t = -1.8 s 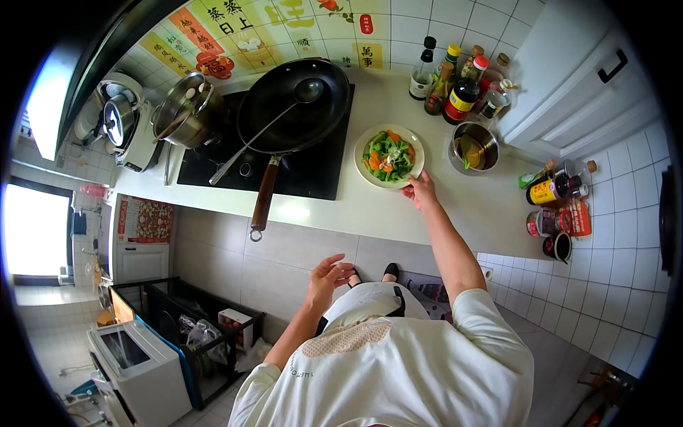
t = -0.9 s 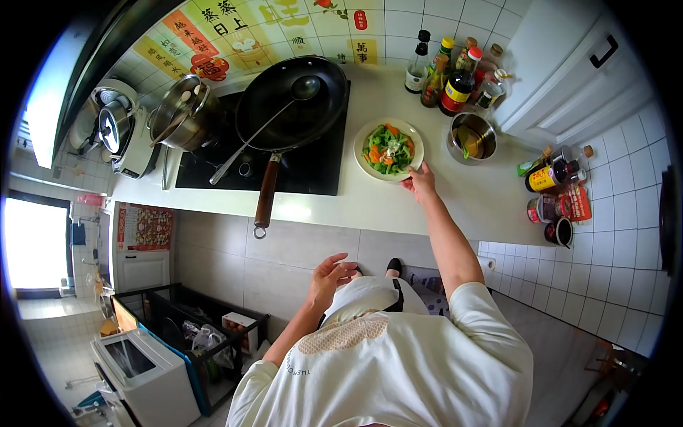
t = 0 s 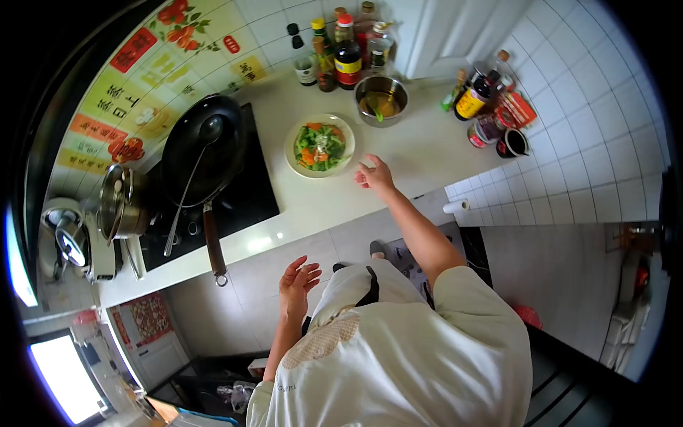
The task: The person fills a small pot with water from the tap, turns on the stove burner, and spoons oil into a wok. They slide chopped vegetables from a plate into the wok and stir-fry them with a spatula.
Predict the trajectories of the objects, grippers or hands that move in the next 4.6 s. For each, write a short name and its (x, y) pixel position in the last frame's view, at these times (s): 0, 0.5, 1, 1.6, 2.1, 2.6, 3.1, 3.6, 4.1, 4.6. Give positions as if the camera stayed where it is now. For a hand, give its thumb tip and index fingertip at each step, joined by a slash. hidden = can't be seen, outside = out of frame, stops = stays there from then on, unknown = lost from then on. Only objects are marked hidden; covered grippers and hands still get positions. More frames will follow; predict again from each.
white dishcloth: hidden hidden hidden hidden hidden hidden (73, 366) (75, 335) (69, 340) (128, 387)
left hand: (306, 269)/(306, 259) (321, 262)/(324, 254) (319, 281)/(317, 272) (224, 358)/(222, 350) (157, 366)/(155, 360) (126, 380)/(126, 377) (95, 368)/(94, 366) (116, 372)/(118, 372) (121, 375)/(123, 375) (128, 382)/(130, 381)
right hand: (358, 164)/(366, 157) (379, 192)/(376, 188) (321, 216)/(317, 216) (199, 360)/(199, 360) (148, 364)/(149, 364) (122, 380)/(123, 381) (89, 366)/(91, 367) (73, 332)/(71, 333) (70, 343)/(68, 340) (137, 382)/(135, 385)

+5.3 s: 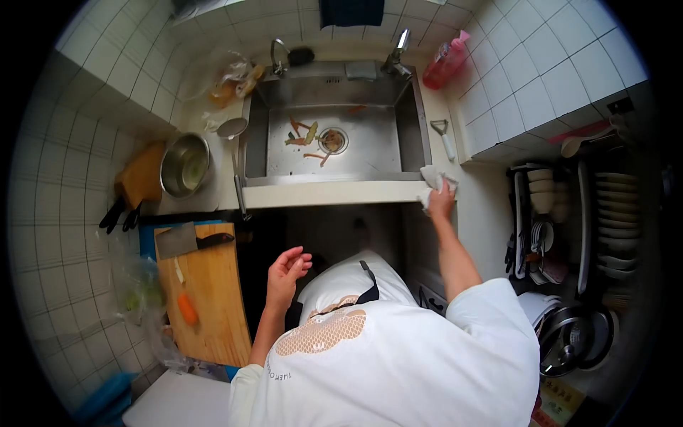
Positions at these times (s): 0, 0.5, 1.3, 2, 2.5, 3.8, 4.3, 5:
white dishcloth: (435, 186) (440, 58) outside outside stops
small long-handled steel pot: hidden hidden hidden hidden hidden (530, 373) (523, 385) (476, 350)
right hand: (436, 189)/(443, 176) (455, 60)/(451, 48) outside (353, 201)/(353, 204) (383, 256)/(378, 244) (478, 375)/(487, 382) (476, 394)/(474, 394) (439, 402)/(440, 398)

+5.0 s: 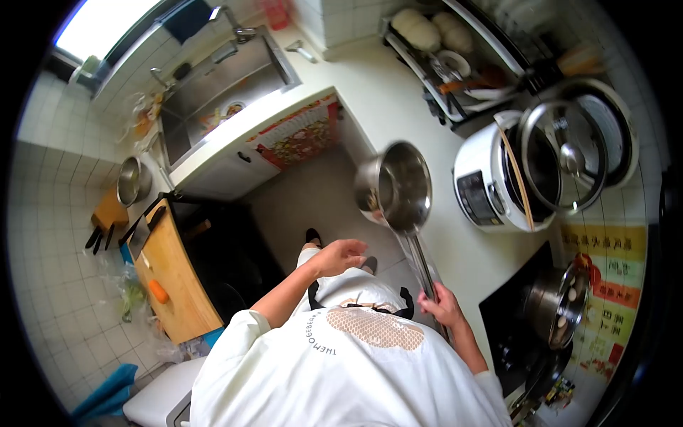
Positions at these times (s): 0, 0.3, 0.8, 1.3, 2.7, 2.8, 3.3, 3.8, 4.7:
small long-handled steel pot: (395, 188) (242, 93) (169, 90) (160, 83) (167, 87) (168, 87) (171, 85) (180, 87) (207, 89)
left hand: (364, 258)/(366, 248) (290, 158)/(292, 149) (183, 124)/(185, 125) (165, 109)/(171, 108) (172, 108)/(175, 108) (172, 108)/(176, 109) (178, 105)/(179, 107) (187, 108)/(190, 108) (208, 122)/(207, 121)
right hand: (424, 302)/(425, 296) (290, 184)/(298, 170) (217, 101)/(220, 108) (185, 80)/(181, 77) (171, 87)/(169, 89) (171, 87)/(170, 89) (167, 88)/(166, 88) (216, 64)/(216, 63) (239, 63)/(238, 64)

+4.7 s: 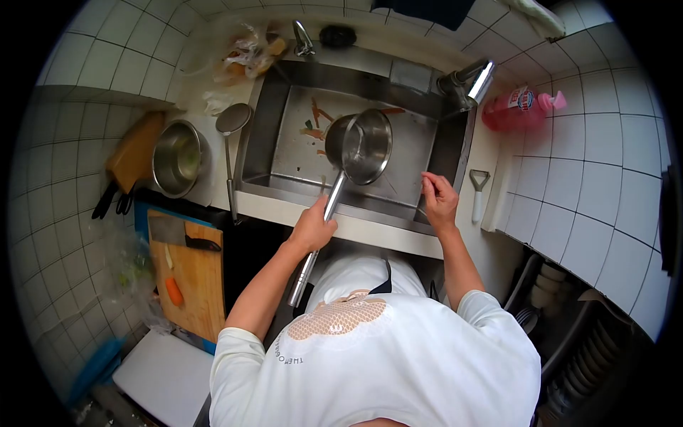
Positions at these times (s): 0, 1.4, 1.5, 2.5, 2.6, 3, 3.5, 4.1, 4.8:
small long-handled steel pot: (360, 147) (296, 100) (296, 95) (317, 119) (319, 120) (335, 126) (330, 130) (337, 141) (340, 145)
left hand: (332, 222)/(330, 204) (298, 208)/(298, 183) (297, 205)/(298, 179) (309, 212)/(313, 198) (311, 210)/(312, 198) (324, 213)/(325, 204) (327, 217)/(323, 215) (330, 225)/(324, 224) (332, 230)/(326, 227)
right hand: (426, 180)/(424, 176) (309, 56)/(299, 52) (307, 58)/(298, 54) (385, 127)/(388, 123) (366, 174)/(368, 169) (317, 180)/(313, 176) (317, 189)/(316, 187) (353, 195)/(353, 192) (352, 192)/(353, 189)

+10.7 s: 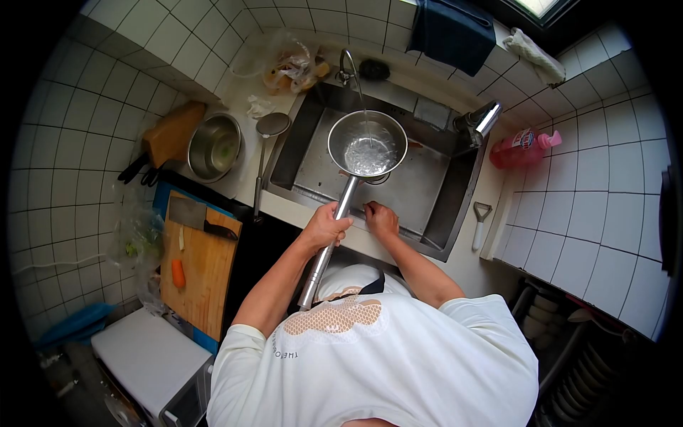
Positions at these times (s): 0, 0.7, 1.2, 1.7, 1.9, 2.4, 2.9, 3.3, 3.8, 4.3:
right hand: (367, 207)/(369, 206) (406, 118)/(407, 115) (356, 81)/(349, 76) (346, 78)/(344, 78) stops

